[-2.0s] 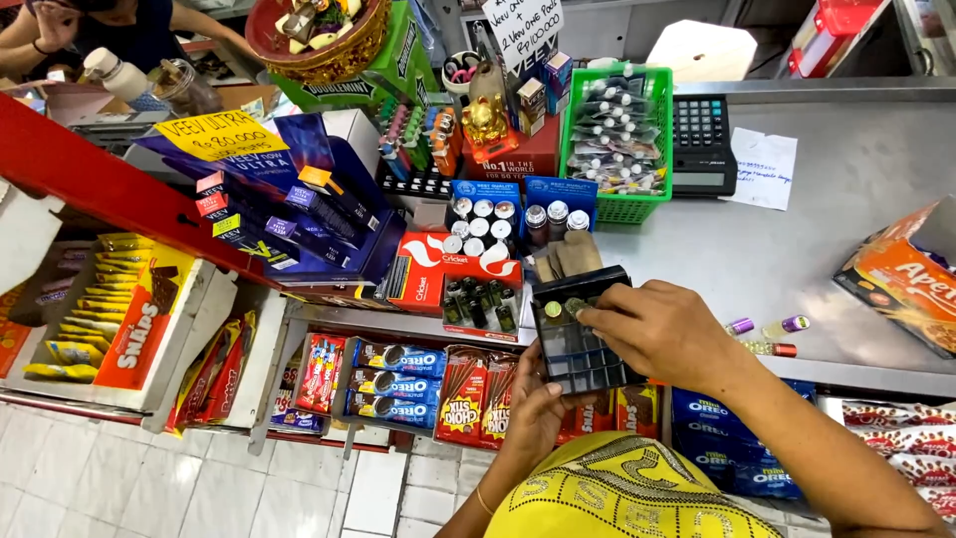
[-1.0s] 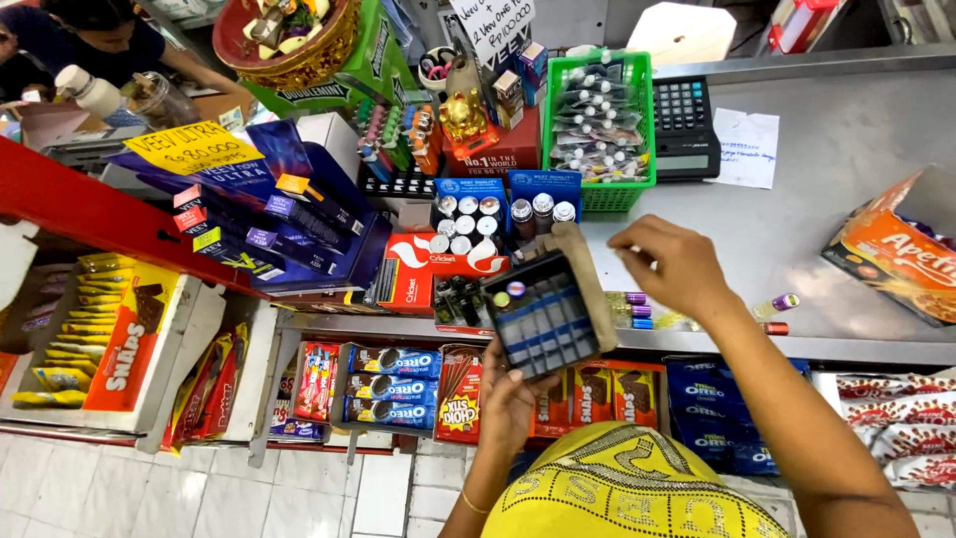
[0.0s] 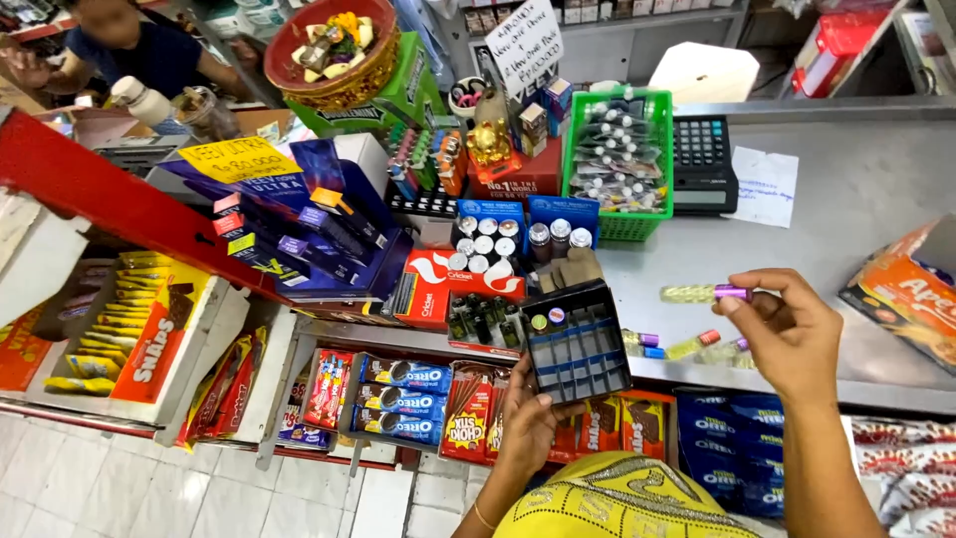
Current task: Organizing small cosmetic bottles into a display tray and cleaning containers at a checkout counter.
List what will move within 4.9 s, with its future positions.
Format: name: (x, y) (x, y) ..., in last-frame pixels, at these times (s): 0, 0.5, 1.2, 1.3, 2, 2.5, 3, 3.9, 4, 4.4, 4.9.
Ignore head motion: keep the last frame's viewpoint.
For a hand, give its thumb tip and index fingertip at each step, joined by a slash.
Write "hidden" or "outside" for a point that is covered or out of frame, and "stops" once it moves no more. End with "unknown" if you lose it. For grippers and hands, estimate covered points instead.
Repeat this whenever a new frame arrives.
black slotted display tray: (575, 345) (600, 365) (600, 364) (600, 360) (589, 352) (559, 340) (573, 343) (580, 350) (575, 346) (550, 338) (559, 349)
small bottle with purple cap: (556, 315) (586, 333) (577, 330) (581, 329) (587, 317) (559, 305) (575, 303) (559, 324) (553, 320) (525, 312) (536, 325)
small bottle with magenta cap: (705, 293) (612, 338) (606, 336) (609, 333) (611, 313) (582, 297) (597, 299) (581, 319) (573, 315) (544, 305) (557, 318)
left hand: (550, 400)/(535, 349) (570, 417)/(558, 358) (571, 417)/(560, 360) (570, 415)/(558, 358) (564, 402)/(550, 349) (537, 400)/(520, 349) (545, 400)/(533, 351) (556, 409)/(545, 356) (551, 403)/(539, 352) (528, 398)/(513, 349) (535, 409)/(523, 355)
right hand: (728, 309)/(738, 285) (634, 352)/(615, 332) (620, 345)/(605, 328) (627, 342)/(614, 326) (610, 333)/(600, 322) (650, 343)/(651, 337) (644, 347)/(650, 346) (596, 333)/(592, 304) (630, 309)/(621, 294) (643, 349)/(651, 338) (661, 335)/(666, 325)

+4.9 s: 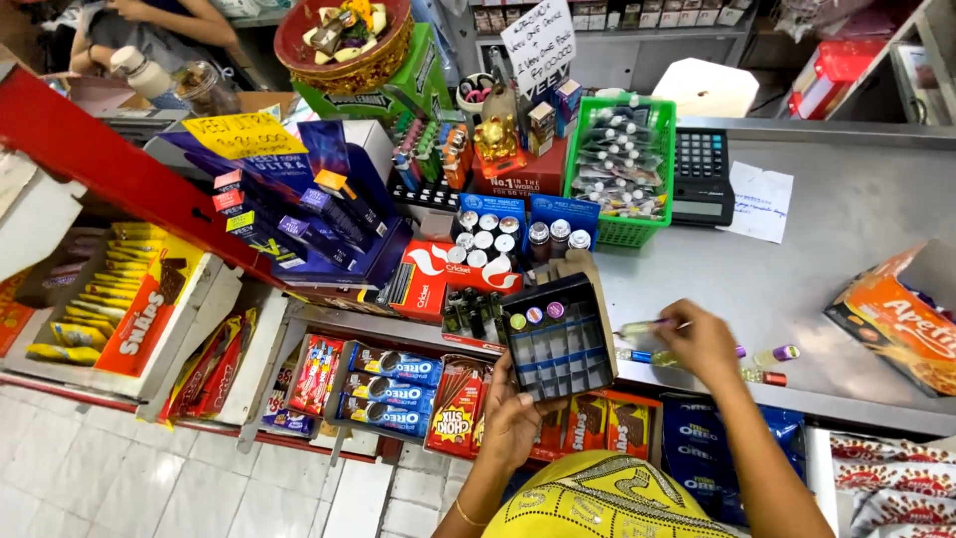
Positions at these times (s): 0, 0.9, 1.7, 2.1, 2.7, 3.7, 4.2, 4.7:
black slotted display tray: (557, 341) (586, 354) (549, 333) (555, 338) (578, 349) (573, 350) (574, 350) (584, 354)
small bottle with purple cap: (535, 315) (569, 325) (531, 305) (535, 308) (562, 319) (557, 318) (559, 318) (570, 321)
small bottle with magenta cap: (556, 309) (587, 323) (551, 300) (554, 304) (584, 317) (575, 317) (578, 316) (588, 320)
small bottle with purple cap and pale label: (648, 327) (630, 327) (569, 296) (574, 301) (603, 316) (593, 315) (596, 315) (607, 320)
small bottle with blue cap: (635, 356) hidden (632, 349) (634, 349) (703, 341) (539, 371) (539, 351) (549, 356)
small yellow bottle with orange cap: (668, 357) (668, 357) (668, 357) (668, 357) (668, 357) (668, 357) (662, 345) (691, 348)
left hand: (531, 399)/(520, 345) (553, 414)/(543, 351) (524, 394)/(508, 341) (527, 397)/(514, 346) (548, 406)/(538, 351) (548, 405)/(537, 348) (546, 407)/(537, 349) (552, 410)/(546, 350)
right hand: (657, 331)/(663, 322) (637, 340)/(633, 325) (644, 349)/(640, 342) (634, 358)/(644, 348) (712, 360)/(729, 337) (708, 326)/(696, 312) (677, 355)/(683, 346) (707, 364)/(712, 345)

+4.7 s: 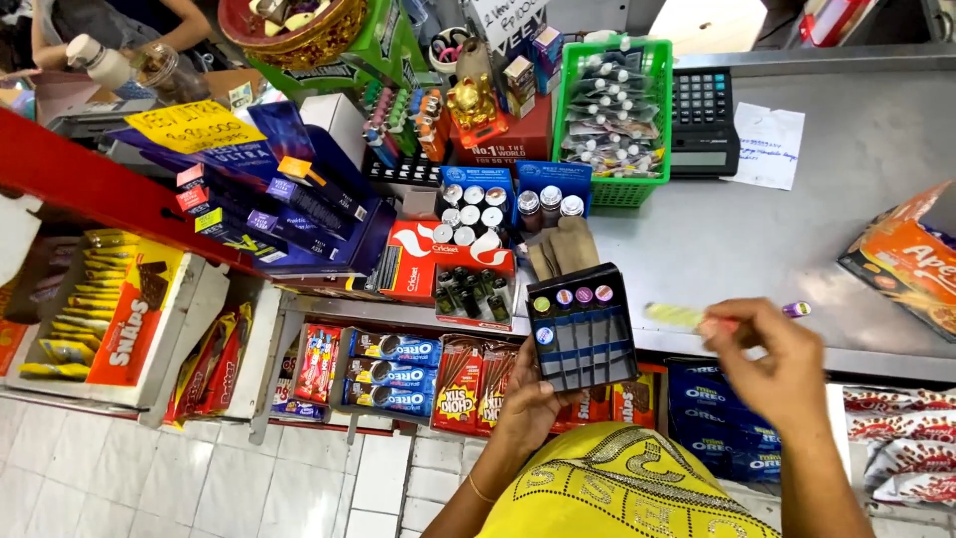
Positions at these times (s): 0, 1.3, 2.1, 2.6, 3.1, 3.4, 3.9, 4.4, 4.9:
black slotted display tray: (581, 330) (563, 305) (581, 300) (581, 321) (593, 335) (600, 339) (603, 348) (603, 345) (590, 355)
small bottle with purple cap: (565, 297) (545, 270) (565, 265) (563, 287) (576, 301) (585, 305) (593, 316) (586, 312) (559, 330)
small bottle with magenta cap: (584, 294) (565, 268) (586, 263) (580, 281) (594, 297) (606, 301) (616, 315) (606, 310) (578, 327)
small bottle with purple cap and pale label: (603, 293) (584, 266) (608, 261) (597, 278) (613, 293) (628, 295) (635, 311) (626, 308) (602, 324)
small bottle with blue cap: (545, 335) (522, 308) (539, 306) (542, 324) (553, 332) (562, 337) (572, 354) (566, 353) (548, 345)
small yellow bottle with orange cap: (692, 318) (538, 310) (555, 305) (559, 323) (571, 340) (581, 344) (592, 357) (584, 353) (565, 353)
small bottle with dark purple cap: (793, 311) (793, 311) (793, 311) (793, 311) (811, 305) (666, 346) (609, 358) (607, 329) (590, 356)
left hand: (551, 391)/(543, 328) (532, 368)/(529, 307) (547, 366)/(545, 304) (555, 381)/(545, 323) (564, 395)/(553, 333) (573, 404)/(564, 336) (576, 415)/(563, 340) (573, 413)/(565, 341) (565, 392)/(561, 334)

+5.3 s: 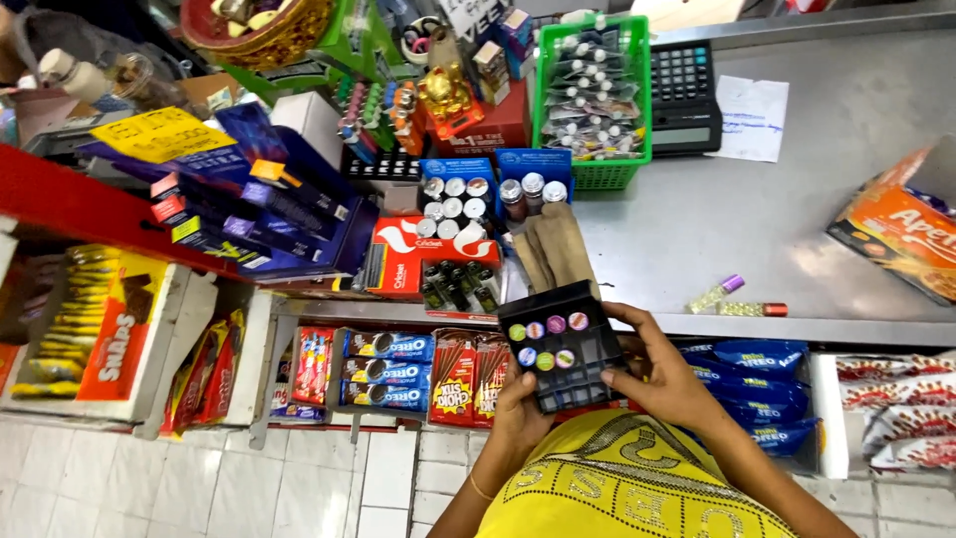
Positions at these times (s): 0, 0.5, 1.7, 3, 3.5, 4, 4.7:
black slotted display tray: (562, 348) (555, 343) (560, 351) (551, 342) (530, 338) (549, 352) (590, 321)
small bottle with purple cap: (535, 330) (523, 322) (539, 336) (517, 325) (495, 329) (521, 344) (563, 291)
small bottle with magenta cap: (556, 324) (544, 312) (560, 322) (537, 312) (512, 311) (533, 333) (583, 282)
small bottle with purple cap and pale label: (578, 321) (570, 306) (588, 318) (562, 304) (532, 299) (552, 329) (612, 277)
small bottle with blue cap: (527, 356) (518, 354) (533, 366) (515, 356) (500, 361) (519, 373) (552, 324)
small yellow bottle with orange cap: (545, 360) (536, 357) (550, 369) (533, 358) (518, 359) (537, 376) (573, 329)
small bottle with dark purple cap: (565, 359) (553, 353) (571, 366) (545, 350) (528, 348) (547, 369) (589, 328)
small bottle with light purple cap: (715, 294) (710, 295) (586, 348) (565, 340) (545, 332) (559, 354) (612, 322)
small bottle with red cap: (751, 309) (751, 309) (751, 309) (682, 308) (586, 347) (568, 332) (633, 315)
left hand: (537, 380)/(537, 333) (532, 379)/(522, 325) (541, 390)/(528, 328) (527, 381)/(516, 327) (519, 383)/(506, 330) (531, 394)/(521, 332) (562, 350)/(549, 296)
right hand: (609, 383)/(602, 306) (708, 276)/(740, 276) (593, 361)/(595, 350) (705, 320)/(707, 307) (612, 377)/(608, 360) (590, 343)/(578, 331) (645, 332)/(634, 316)

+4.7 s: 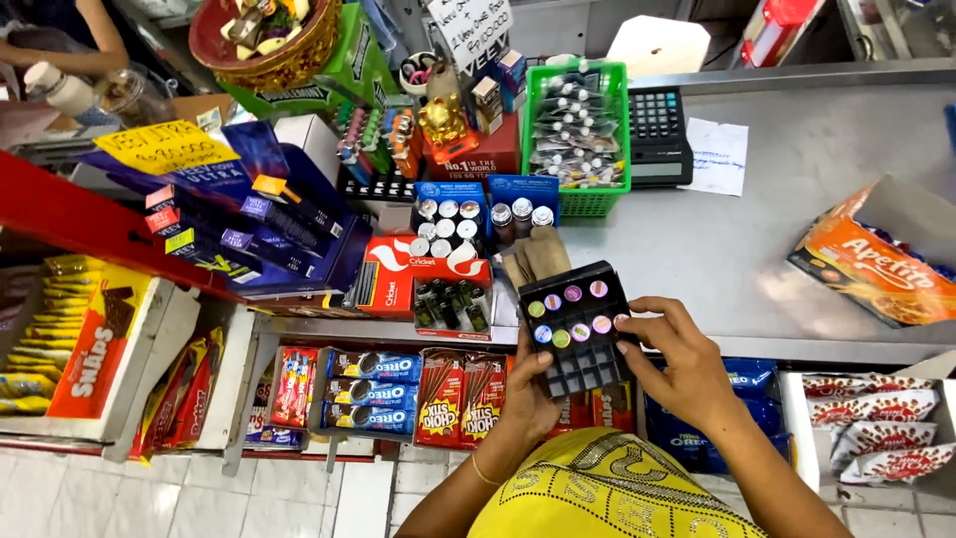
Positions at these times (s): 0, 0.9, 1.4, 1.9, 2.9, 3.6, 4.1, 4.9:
black slotted display tray: (578, 330) (651, 271) (637, 279) (640, 279) (608, 236) (603, 243) (593, 242) (593, 242)
folded beige cloth: (538, 257) (538, 257) (538, 257) (538, 257) (538, 257) (538, 257) (548, 296) (584, 325)
small bottle with purple cap: (553, 302) (646, 236) (625, 255) (627, 254) hidden hidden (582, 214) (582, 214)
small bottle with magenta cap: (572, 293) (662, 238) (641, 256) (643, 254) hidden hidden (596, 214) (596, 214)
small bottle with purple cap and pale label: (599, 288) (678, 241) (657, 256) (660, 254) hidden hidden (611, 215) (611, 215)
small bottle with blue cap: (542, 333) (627, 249) (612, 282) hidden hidden hidden (567, 228) (567, 228)
small yellow bottle with orange cap: (562, 338) (637, 254) (624, 283) (624, 278) hidden hidden (579, 235) (579, 235)
small bottle with dark purple cap: (580, 332) (652, 256) (637, 269) (639, 277) hidden hidden (593, 235) (593, 235)
small bottle with light purple cap: (602, 324) (669, 258) (652, 269) (655, 279) hidden hidden (608, 237) (608, 237)
small bottle with red cap: (620, 321) (687, 263) (670, 270) hidden hidden hidden (622, 238) (622, 238)
left hand: (552, 358)/(539, 309) (639, 277)/(607, 248) (634, 292)/(599, 245) (622, 300)/(625, 268) (601, 247)/(612, 218) (601, 274)/(620, 230) (556, 339)/(547, 308) (559, 374)/(564, 350)
right hand: (630, 340)/(620, 324) (675, 293)/(687, 269) (662, 306)/(675, 272) (660, 299)/(662, 275) (625, 264)/(633, 247) (622, 269)/(627, 252) (570, 318)/(576, 282) (613, 321)/(593, 298)

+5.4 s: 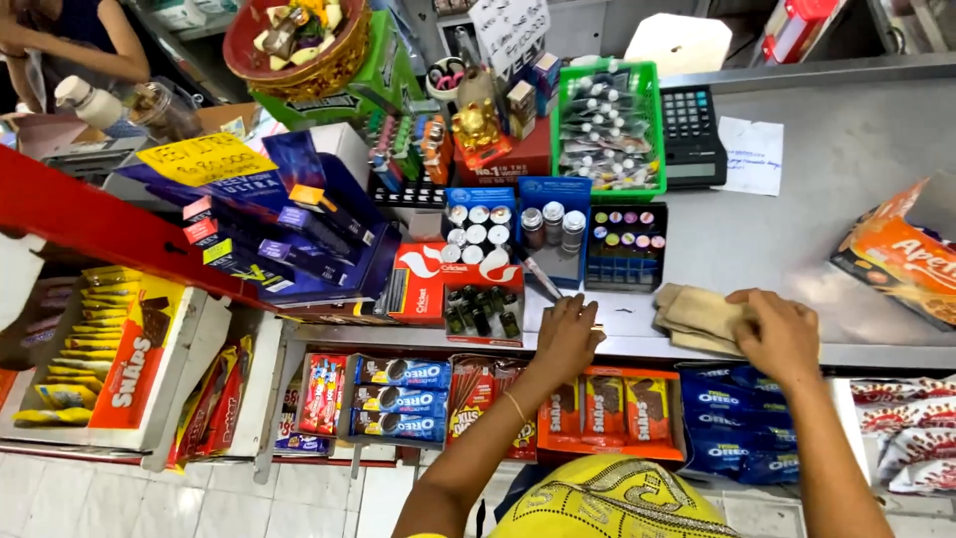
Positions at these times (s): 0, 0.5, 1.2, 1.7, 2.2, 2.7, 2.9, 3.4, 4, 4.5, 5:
black slotted display tray: (626, 247) (626, 247) (626, 247) (626, 247) (626, 247) (626, 247) (626, 247) (626, 247) (626, 247) (640, 232) (638, 228)
folded beige cloth: (708, 320) (705, 315) (705, 312) (742, 309) stops
small bottle with magenta cap: (630, 218) (630, 218) (630, 218) (630, 218) (630, 218) (630, 218) (630, 218) (630, 218) (630, 218) (639, 202) (639, 200)
small bottle with purple cap and pale label: (647, 218) (647, 218) (647, 218) (647, 218) (647, 218) (647, 218) (647, 218) (647, 218) (647, 218) (652, 203) (652, 200)
small bottle with blue cap: (600, 232) (600, 232) (600, 232) (600, 232) (600, 232) (600, 232) (600, 232) (600, 232) (600, 232) (613, 220) (612, 216)
small yellow bottle with orange cap: (612, 239) (612, 239) (612, 239) (612, 239) (612, 239) (612, 239) (612, 239) (612, 239) (612, 239) (626, 227) (625, 222)
small bottle with dark purple cap: (627, 239) (627, 239) (627, 239) (627, 239) (627, 239) (627, 239) (627, 239) (627, 239) (627, 239) (641, 226) (640, 222)
small bottle with light purple cap: (642, 241) (642, 241) (642, 241) (642, 241) (642, 241) (642, 241) (642, 241) (642, 241) (642, 241) (657, 228) (656, 223)
small bottle with red cap: (657, 242) (657, 242) (657, 242) (657, 242) (657, 242) (657, 242) (657, 242) (657, 242) (657, 242) (671, 226) (670, 221)
small bottle with pink cap: (595, 327) (587, 325) (658, 343) (672, 352) (677, 216) (660, 212) (661, 214) (654, 212) (667, 204) stops
left hand: (597, 334)/(594, 309) (578, 322)/(583, 313) (671, 356)/(646, 303) (674, 370)/(666, 327) (606, 337)/(609, 324) (598, 339)/(604, 329) (600, 336)/(601, 328) (588, 297)/(583, 283) (611, 244)/(608, 228) (621, 248)/(623, 236) (617, 254)/(615, 228)
right hand: (743, 328)/(734, 299) (732, 326)/(728, 298) (748, 315)/(746, 301) (674, 362)/(668, 340) (690, 224)/(686, 210) (668, 215)/(664, 204) (670, 215)/(667, 213) (658, 225)/(652, 224) (682, 257)/(684, 230) (662, 278)/(656, 261) (663, 252)/(658, 239)

